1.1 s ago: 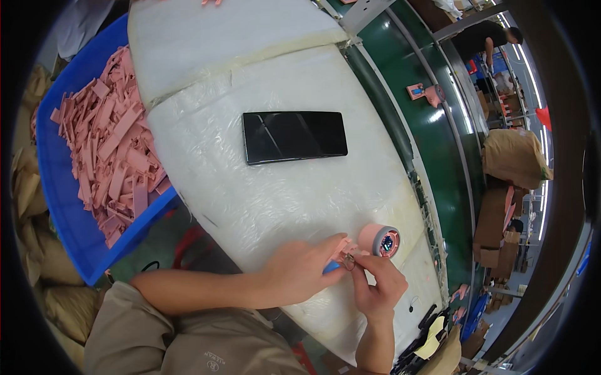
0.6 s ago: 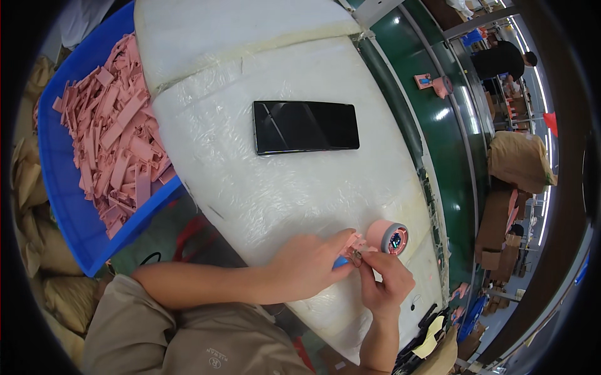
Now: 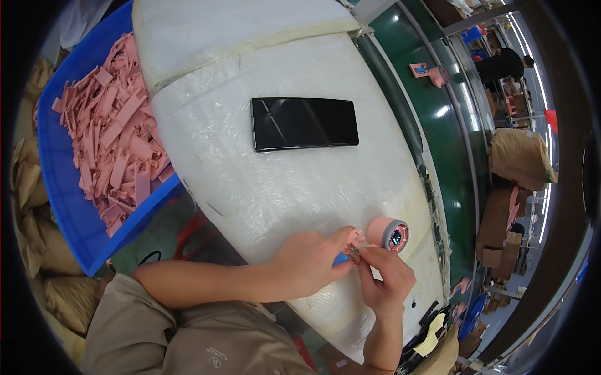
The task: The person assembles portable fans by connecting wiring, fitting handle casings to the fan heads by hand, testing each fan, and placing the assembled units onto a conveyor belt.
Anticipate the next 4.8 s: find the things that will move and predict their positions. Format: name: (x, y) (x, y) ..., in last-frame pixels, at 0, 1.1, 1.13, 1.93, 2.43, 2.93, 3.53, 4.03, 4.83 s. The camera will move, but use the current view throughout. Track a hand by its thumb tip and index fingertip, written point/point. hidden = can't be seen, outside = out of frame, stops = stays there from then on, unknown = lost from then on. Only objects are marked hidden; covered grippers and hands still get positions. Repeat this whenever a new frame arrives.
pink portable fan with wired open handle: (376, 239) (377, 234) (379, 235) (376, 233) (353, 236) (352, 236) (332, 224) (322, 220) (319, 216)
left hand: (350, 264)/(351, 236) (346, 264)/(349, 235) (347, 264)/(350, 236) (347, 259)/(352, 232) (337, 267)/(347, 236) (327, 264)/(347, 233) (319, 230)/(317, 219) (325, 213)/(319, 205) (327, 203)/(316, 207)
right hand: (361, 258)/(365, 251) (355, 253)/(357, 248) (355, 253)/(357, 249) (351, 250)/(354, 246) (365, 260)/(370, 245) (343, 265)/(345, 255) (356, 259)/(365, 246) (386, 250)/(388, 248) (367, 254)/(376, 241)

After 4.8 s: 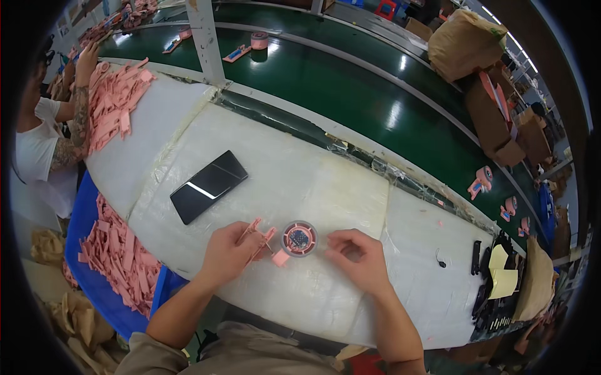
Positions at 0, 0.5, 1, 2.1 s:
pink portable fan with wired open handle: (282, 242) (300, 206) (378, 82) (378, 82)
pink portable fan with wired open handle: (482, 181) (482, 181) (478, 170) (413, 157)
left hand: (259, 231)/(261, 238) (283, 205)/(282, 204) (343, 173)/(342, 155) (367, 214)/(357, 167)
right hand: (326, 252)/(330, 236) (311, 213)/(327, 175) (466, 160)/(483, 159) (409, 146)/(434, 121)

